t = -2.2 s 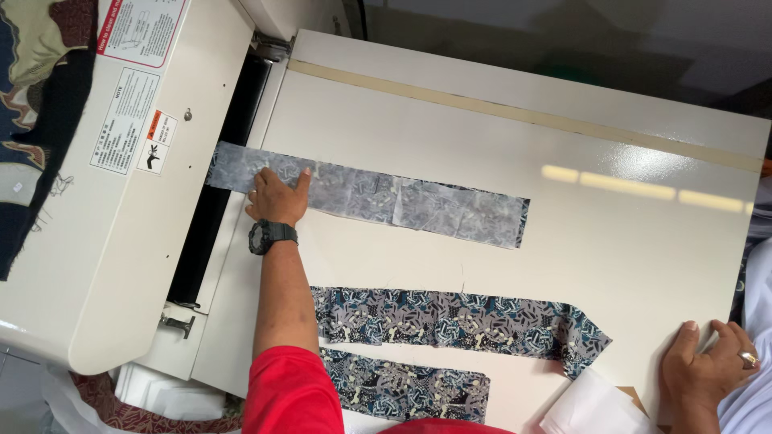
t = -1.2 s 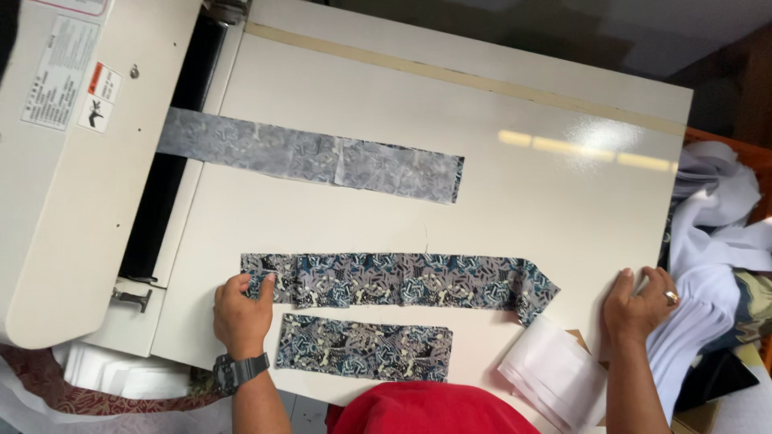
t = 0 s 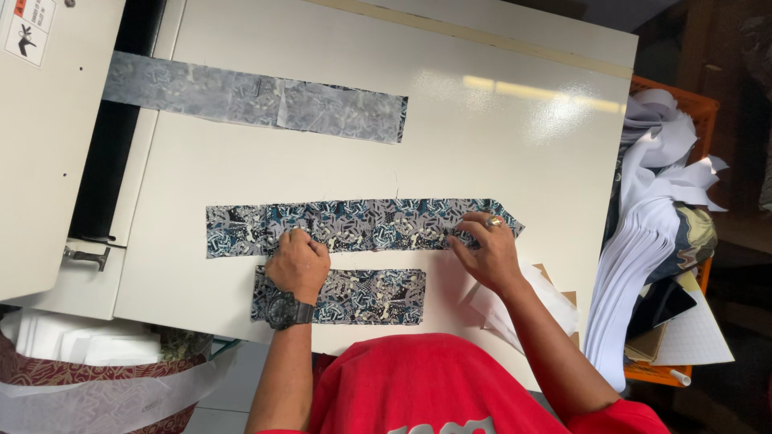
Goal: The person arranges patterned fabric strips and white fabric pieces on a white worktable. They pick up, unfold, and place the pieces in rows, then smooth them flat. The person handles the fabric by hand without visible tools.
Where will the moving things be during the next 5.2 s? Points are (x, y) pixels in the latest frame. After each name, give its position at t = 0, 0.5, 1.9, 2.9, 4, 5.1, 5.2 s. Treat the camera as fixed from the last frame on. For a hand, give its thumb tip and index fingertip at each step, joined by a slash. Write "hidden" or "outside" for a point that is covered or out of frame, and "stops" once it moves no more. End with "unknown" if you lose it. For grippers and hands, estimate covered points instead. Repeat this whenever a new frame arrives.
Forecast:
long patterned fabric strip: (384, 225) (374, 226) (392, 312) (404, 339) (401, 327) (412, 153) (411, 153)
left hand: (313, 240)/(307, 241) (251, 269)/(266, 249) (376, 335)/(336, 287) (337, 324)/(360, 328) (169, 307)/(193, 308) (253, 157)/(251, 155) (257, 162)/(251, 150)
right hand: (451, 239)/(459, 229) (388, 285)/(393, 238) (419, 300)/(392, 269) (431, 328)/(429, 342) (572, 332)/(553, 322) (571, 176)/(560, 155) (571, 178)/(560, 157)

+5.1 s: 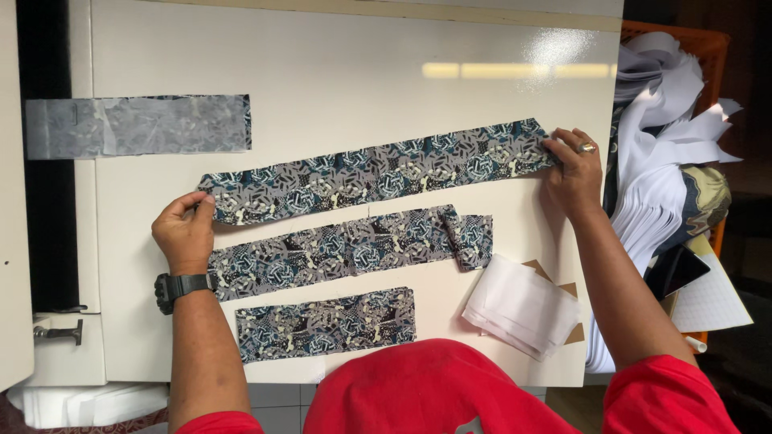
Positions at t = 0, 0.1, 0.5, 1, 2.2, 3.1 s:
long patterned fabric strip: (376, 174) (376, 173) (372, 173) (376, 192) (408, 305) (381, 330)
left hand: (207, 199)/(204, 196) (213, 203)/(203, 191) (212, 202)/(181, 190) (187, 250)/(192, 239) outside outside
right hand: (559, 164)/(545, 143) (560, 166)/(545, 145) (552, 140)/(568, 124) (580, 154)/(590, 154) (584, 189)/(591, 172) (606, 194)/(612, 182)

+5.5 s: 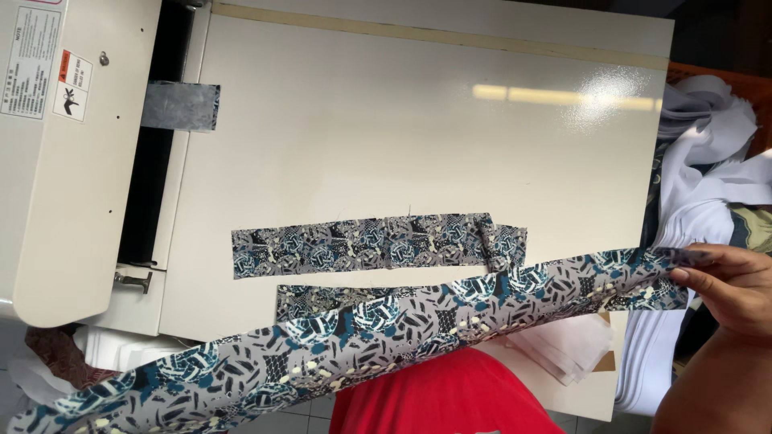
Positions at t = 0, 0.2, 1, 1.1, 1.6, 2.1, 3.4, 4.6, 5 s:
long patterned fabric strip: (386, 332) (375, 331) (423, 329) (423, 329) (427, 326) (438, 337) (431, 298) (445, 165) (445, 165)
folded bundle of white interfacing: (562, 344) (562, 344) (562, 344) (562, 344) (562, 344) (562, 344) (562, 344) (562, 344) (520, 323)
right hand: (685, 273)/(675, 263) (698, 268)/(687, 264) (706, 271)/(706, 274) (705, 271)/(706, 274) (712, 272)/(709, 274) (709, 257)/(701, 249) (673, 232)/(662, 249) (563, 281)/(581, 265) (540, 324)/(538, 310)

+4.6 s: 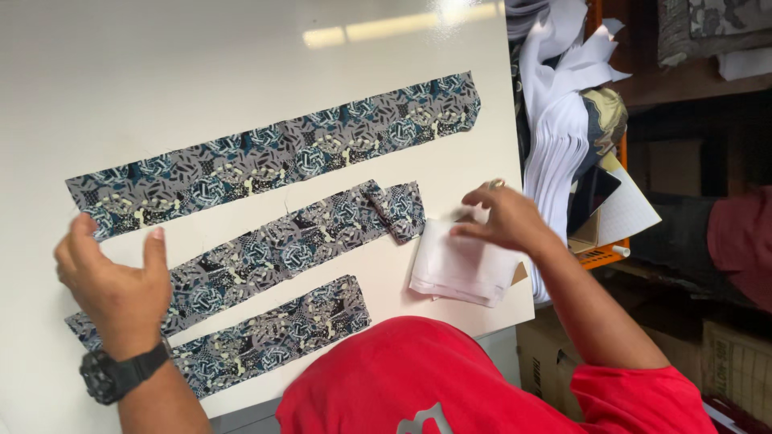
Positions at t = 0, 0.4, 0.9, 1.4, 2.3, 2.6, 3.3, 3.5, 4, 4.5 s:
folded bundle of white interfacing: (462, 263) (434, 279) (434, 299) (364, 270) stops
long white interfacing strip: hidden hidden (452, 305) (449, 311) (342, 212) (298, 193) (252, 159) stops
left hand: (159, 240)/(96, 225) (380, 287)/(359, 236) (448, 335)/(427, 300) (353, 360)/(339, 347) (177, 303)/(166, 271) (138, 254)/(143, 248) (124, 194)/(109, 196) (129, 194)/(112, 199) (124, 194)/(112, 196) (142, 197)/(120, 179)
right hand: (459, 225)/(470, 203) (449, 278)/(444, 265) (484, 299)/(478, 289) (566, 296)/(557, 276) (482, 184)/(468, 157) (415, 149)/(409, 142) (355, 135)/(366, 138) (358, 134)/(370, 138) (360, 135)/(374, 138) (366, 141)/(377, 123)

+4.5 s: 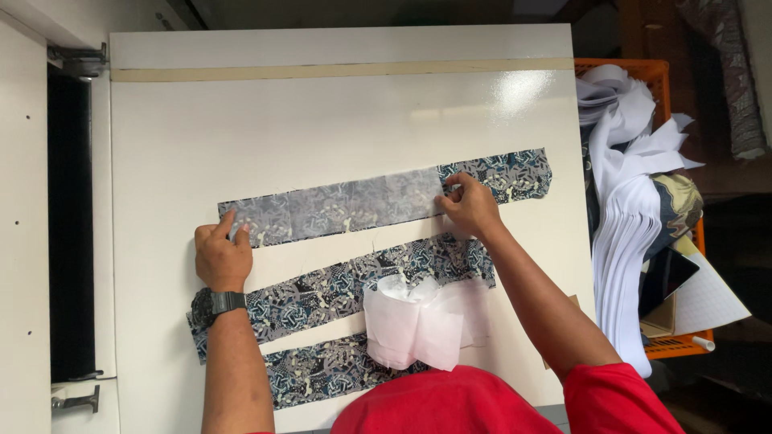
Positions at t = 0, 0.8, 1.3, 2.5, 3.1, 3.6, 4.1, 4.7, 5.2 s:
folded bundle of white interfacing: (422, 322) (422, 322) (425, 332) (431, 344) (452, 328) (461, 340) (479, 357) (494, 363) (614, 330)
creased white interfacing strip: hidden hidden hidden (392, 368) (364, 373) (322, 371) (325, 379) (325, 379) (310, 364)
left hand: (246, 230)/(234, 213) (276, 246)/(255, 226) (395, 334)/(387, 318) (366, 360)/(369, 341) (282, 383)/(279, 367) (243, 392)/(242, 382) (419, 364)/(391, 330) (483, 362)/(475, 347) (424, 380)/(410, 320)
right hand: (438, 200)/(449, 185) (442, 231)/(450, 218) (461, 329)/(455, 294) (525, 326)/(528, 317) (571, 304)/(576, 297) (661, 294)/(667, 276) (711, 328)/(720, 292) (493, 406)/(488, 301) (596, 309)/(608, 256)

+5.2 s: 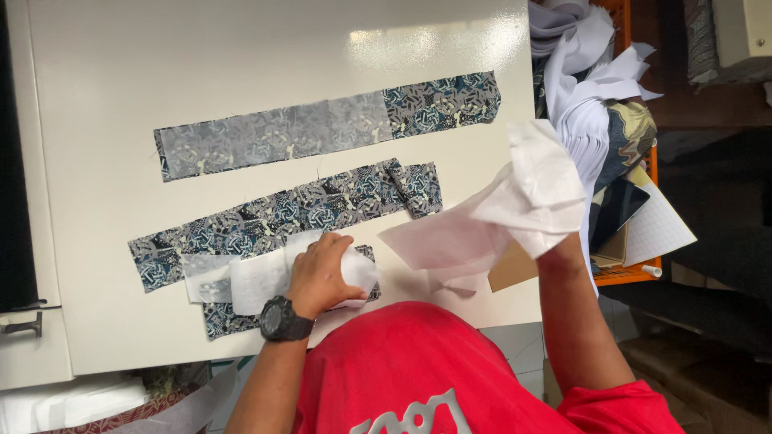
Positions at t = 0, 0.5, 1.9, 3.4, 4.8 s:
folded bundle of white interfacing: (513, 211) (487, 227) stops
creased white interfacing strip: (247, 280) (219, 274) stops
white interfacing strip: (356, 271) (345, 244) (416, 217) (377, 256) (377, 256)
short white interfacing piece: hidden hidden (319, 190) (326, 204) (427, 103)
left hand: (362, 294)/(350, 238) (331, 253)/(333, 246) (342, 238)/(339, 236) (313, 218)/(312, 216) (393, 91)/(382, 80)
right hand: (514, 207)/(531, 156) (519, 204)/(573, 172) (520, 171)/(517, 163) (455, 218)/(461, 183) (457, 91)/(462, 95)

